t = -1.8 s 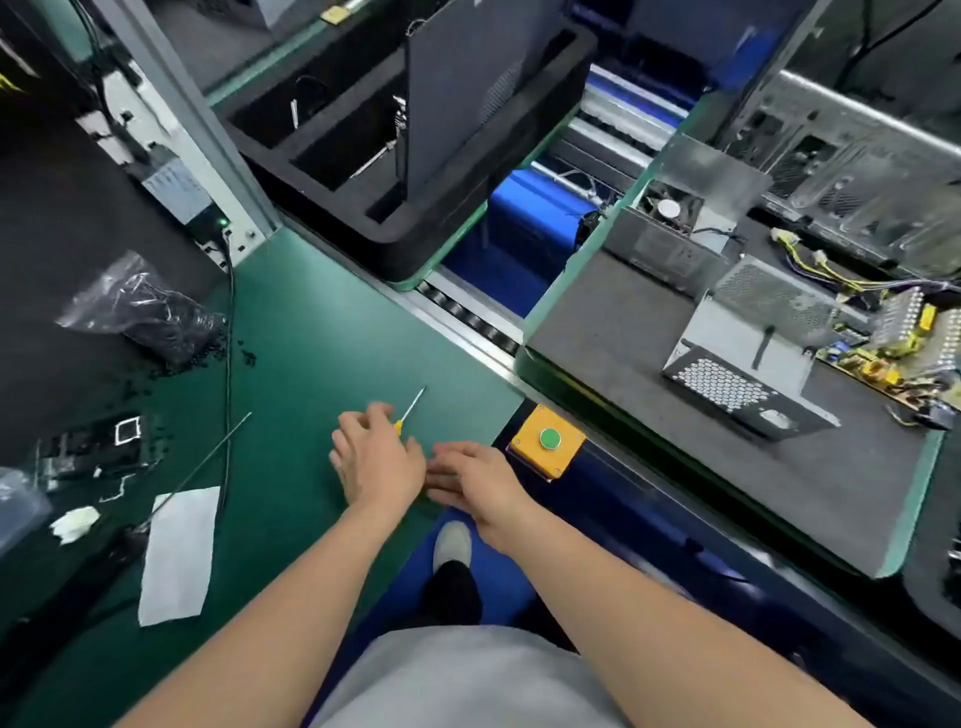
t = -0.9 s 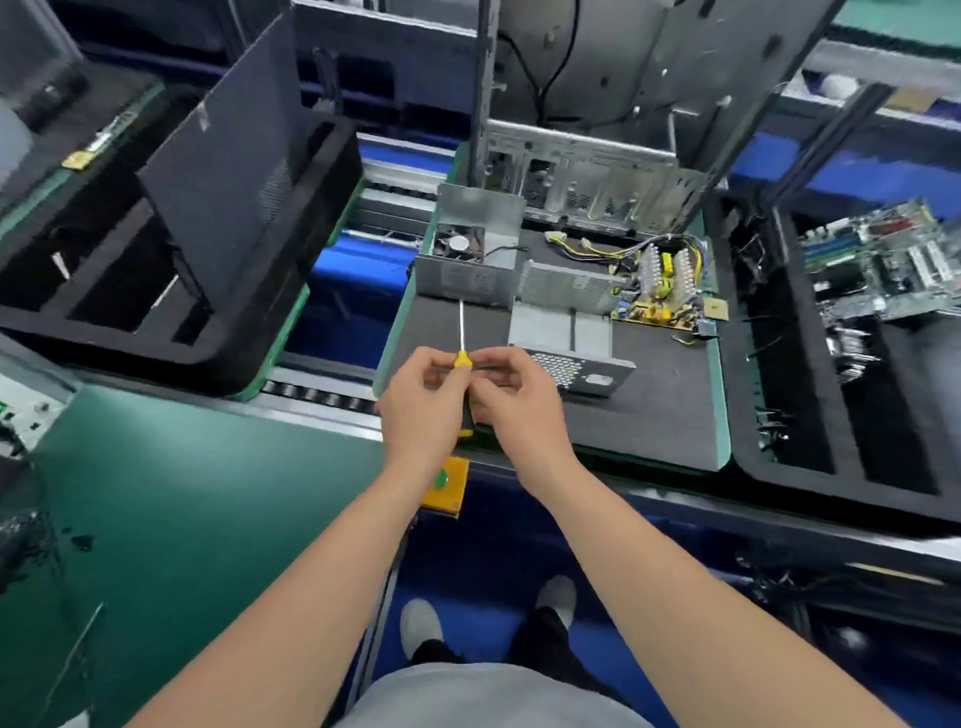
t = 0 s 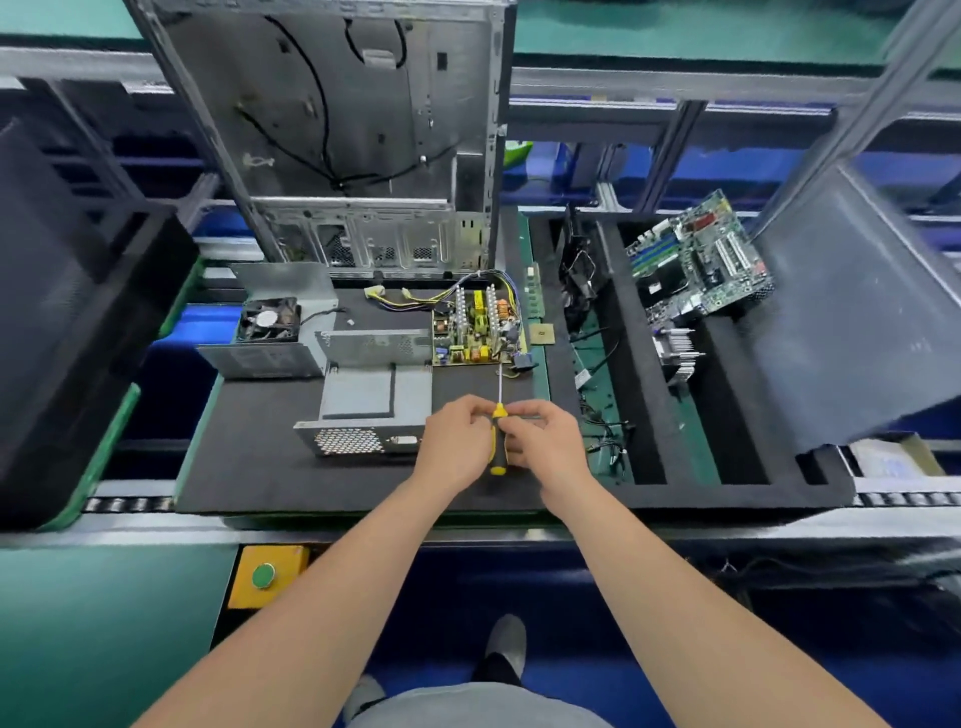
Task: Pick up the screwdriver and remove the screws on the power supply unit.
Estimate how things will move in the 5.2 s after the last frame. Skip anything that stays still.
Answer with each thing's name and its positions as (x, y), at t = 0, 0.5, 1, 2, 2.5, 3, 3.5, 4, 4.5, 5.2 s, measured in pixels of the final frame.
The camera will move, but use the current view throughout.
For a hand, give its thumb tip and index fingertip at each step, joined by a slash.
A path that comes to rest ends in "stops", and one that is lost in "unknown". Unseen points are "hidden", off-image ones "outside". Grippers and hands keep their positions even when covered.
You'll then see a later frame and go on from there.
power supply circuit board with wires: (478, 326) (478, 326) (478, 326) (468, 330) (471, 329) (475, 320) (483, 291) (427, 268) (407, 307) (394, 332)
perforated metal power supply casing: (374, 393) (374, 393) (374, 393) (357, 384) (359, 378) (355, 367) (360, 357) (325, 326) stops
left hand: (479, 422)/(499, 410) (472, 424)/(490, 416) (463, 368)/(486, 362) (366, 334)/(374, 333) (367, 333)/(373, 335) (368, 328)/(371, 331) (374, 321)/(376, 323) (375, 255)/(405, 264) (369, 277)/(390, 287) (370, 301)/(391, 313)
right hand: (500, 423)/(505, 415) (488, 425)/(496, 418) (483, 380)/(482, 369) (444, 307)/(483, 281) (448, 316)/(485, 292) (465, 299)/(481, 283) (474, 261)/(486, 243) (427, 237)/(430, 201) (417, 196)/(444, 229) (399, 222)/(425, 218)

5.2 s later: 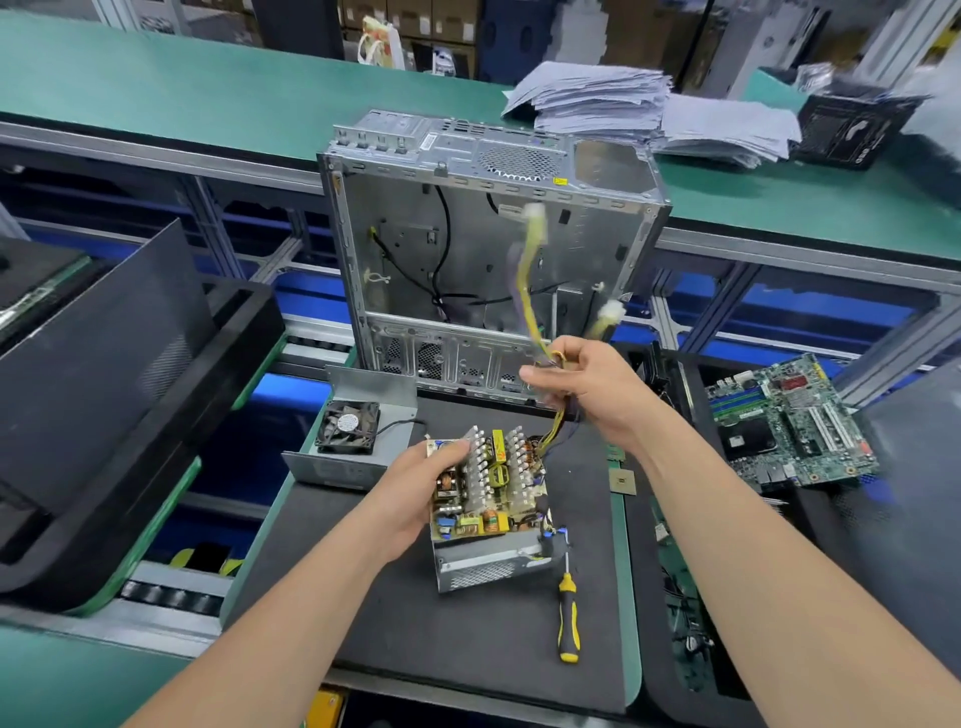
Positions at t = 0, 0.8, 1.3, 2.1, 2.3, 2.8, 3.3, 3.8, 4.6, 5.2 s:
power supply circuit board with wires: (491, 482) (480, 505) (482, 510) (492, 508) (494, 508) (490, 507) (489, 507) (481, 509) (481, 508) (490, 507)
left hand: (470, 443)/(485, 455) (462, 465)/(481, 474) (461, 475)/(483, 490) (469, 469)/(496, 484) (472, 468)/(498, 481) (471, 465)/(493, 480) (464, 472)/(475, 483) (435, 481)/(436, 499) (428, 523)/(427, 510) (458, 486)/(434, 461)
right hand: (519, 376)/(544, 375) (588, 405)/(562, 427) (563, 422)/(536, 454) (559, 521)/(567, 434) (572, 519)/(567, 433) (548, 538)/(545, 470) (515, 480)/(524, 495) (499, 494)/(524, 497) (504, 492)/(522, 502) (574, 452)/(571, 457)

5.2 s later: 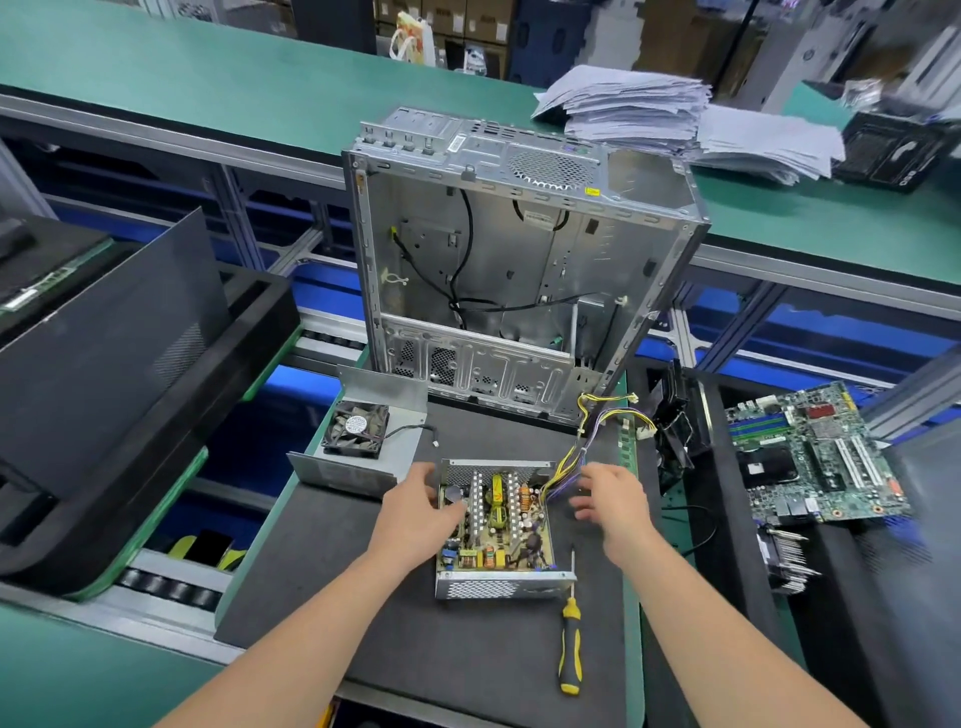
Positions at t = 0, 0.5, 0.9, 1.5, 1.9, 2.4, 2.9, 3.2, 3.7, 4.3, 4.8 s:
yellow and black screwdriver: (571, 629) (571, 629) (571, 629) (571, 629) (571, 629) (571, 629) (584, 628) (599, 592) (606, 484) (609, 481) (591, 574)
power supply circuit board with wires: (495, 522) (494, 522) (495, 523) (498, 536) (497, 545) (503, 545) (497, 540) (501, 544) (505, 529) (514, 523) (516, 544)
perforated metal power supply casing: (500, 581) (497, 582) (498, 584) (503, 598) (503, 606) (515, 601) (509, 600) (511, 602) (551, 552) (565, 539) (563, 538)
left hand: (464, 499)/(441, 471) (457, 508)/(451, 475) (456, 511)/(453, 477) (465, 475)/(469, 480) (459, 479)/(453, 503) (507, 478)/(519, 448) (538, 465)/(537, 468) (542, 475)/(536, 479) (496, 439)/(484, 448) (494, 449)/(482, 430) (563, 487)/(583, 488)
right hand: (586, 471)/(583, 476) (557, 465)/(550, 462) (525, 453)/(532, 458) (484, 455)/(482, 440) (468, 456)/(454, 446) (550, 433)/(535, 425) (576, 572)/(595, 584) (592, 530)/(595, 544) (579, 479)/(595, 481) (600, 471)/(592, 466) (589, 541)/(606, 541)

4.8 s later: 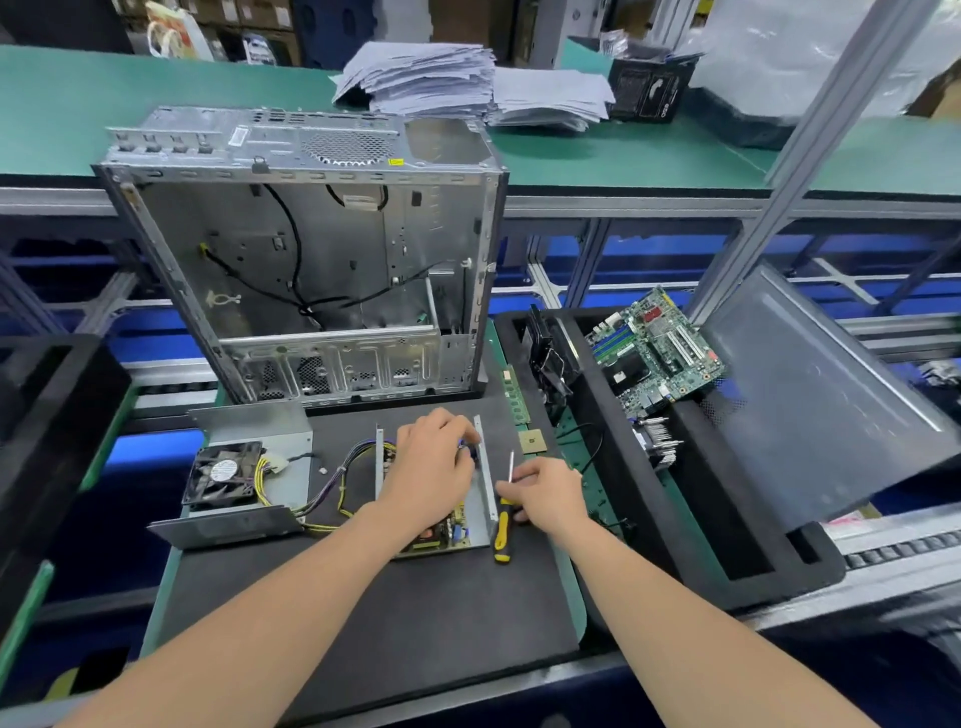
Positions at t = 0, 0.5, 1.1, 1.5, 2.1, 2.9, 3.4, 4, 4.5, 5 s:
yellow and black screwdriver: (505, 515) (561, 505) stops
power supply circuit board with wires: (435, 518) (421, 498) stops
perforated metal power supply casing: (478, 495) (462, 475) stops
black cable bundle: hidden (618, 543) (609, 551) (599, 535) (615, 359) (561, 397) (558, 397) (568, 395) (572, 405) (572, 405)
left hand: (460, 448)/(478, 443) (550, 455)/(567, 453) (559, 500)/(567, 487) (560, 499)/(569, 485) (556, 474)/(562, 452) (546, 462)/(554, 444) (544, 462)/(558, 450) (540, 469)/(555, 459) (551, 485)/(556, 463) (549, 481)/(555, 462)
right hand: (499, 488)/(514, 482) (588, 465)/(575, 466) (641, 572)/(606, 552) (619, 538)/(602, 522) (623, 359)/(619, 370) (584, 448)/(569, 431) (563, 423)/(580, 418) (584, 415)/(576, 408) (604, 491)/(592, 489) (604, 500)/(597, 497)

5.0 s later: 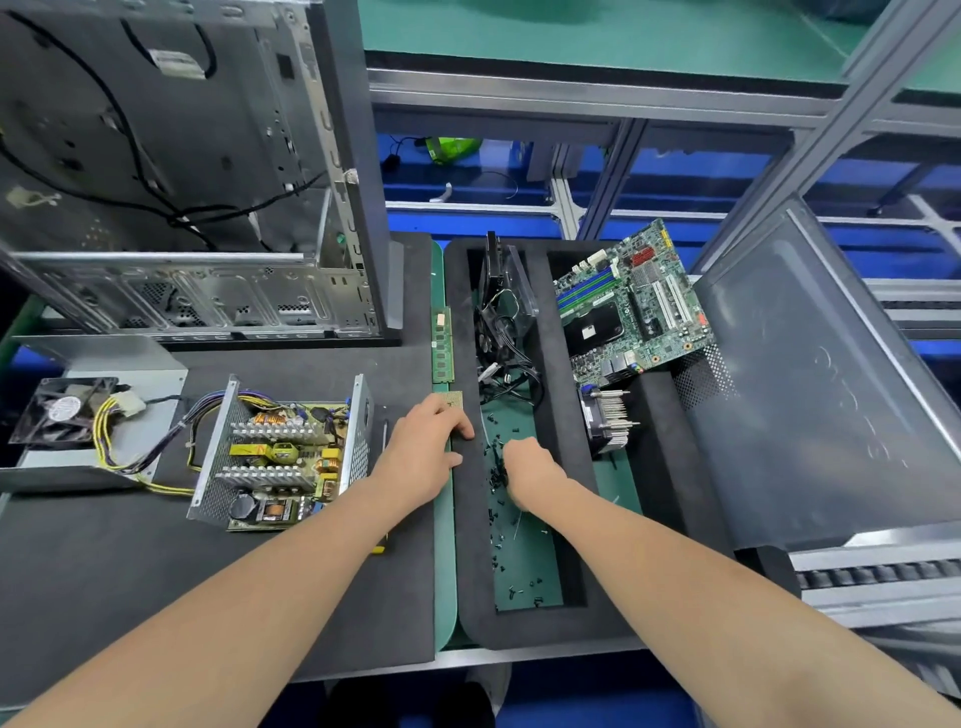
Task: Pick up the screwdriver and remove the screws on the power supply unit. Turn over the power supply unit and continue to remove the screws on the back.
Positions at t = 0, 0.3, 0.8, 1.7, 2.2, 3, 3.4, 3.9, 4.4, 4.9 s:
yellow and black screwdriver: (378, 543) (378, 543) (378, 543) (318, 517) (265, 489) (107, 445) (95, 435) (87, 428) (137, 428) (162, 437)
perforated metal power supply casing: (354, 438) (354, 438) (354, 438) (354, 438) (354, 438) (354, 438) (354, 438) (354, 438) (354, 438) (385, 455)
left hand: (457, 457)/(469, 436) (458, 450)/(470, 432) (445, 387)/(447, 378) (310, 396)/(312, 396) (304, 394)/(308, 392) (274, 357)/(285, 349) (278, 354)/(293, 346) (277, 347)/(293, 337) (250, 331)/(284, 341) (242, 406)/(297, 386)
right hand: (533, 479)/(522, 476) (512, 441)/(519, 456) (452, 380)/(441, 390) (385, 468)/(407, 486) (391, 443)/(383, 435) (363, 383)/(333, 371) (355, 382)/(330, 367) (353, 374)/(337, 367) (374, 381)/(349, 375) (374, 394)/(345, 390)

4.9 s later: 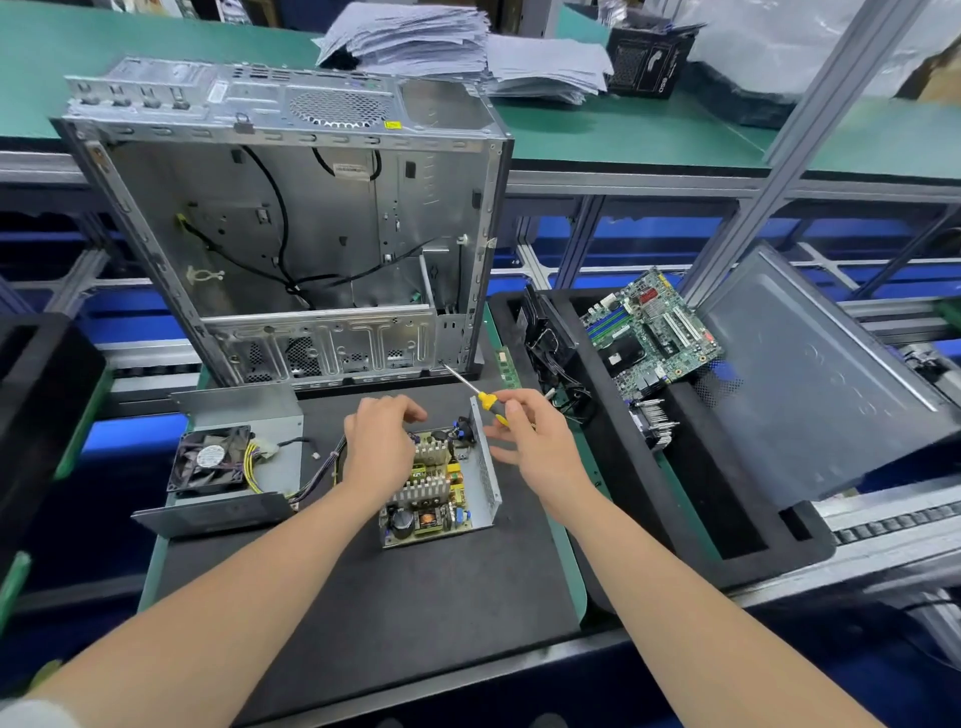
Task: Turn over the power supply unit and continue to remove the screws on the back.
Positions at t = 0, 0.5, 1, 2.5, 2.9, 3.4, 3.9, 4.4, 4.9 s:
yellow and black screwdriver: (493, 405) (486, 395) (504, 397) (477, 418) stops
power supply circuit board with wires: (426, 489) (456, 497) (451, 498) stops
perforated metal power supply casing: (479, 474) (484, 459) (488, 456) (489, 476) stops
left hand: (378, 435)/(421, 414) (420, 449)/(414, 438) (462, 440)/(444, 440) (455, 435)/(438, 414) (458, 435)/(438, 420) stops
right hand: (512, 405)/(490, 403) (506, 393)/(486, 390) (527, 394)/(508, 392) (482, 418)/(468, 419) (483, 420)/(468, 419) (487, 422)/(466, 420) (481, 421)/(462, 420) stops

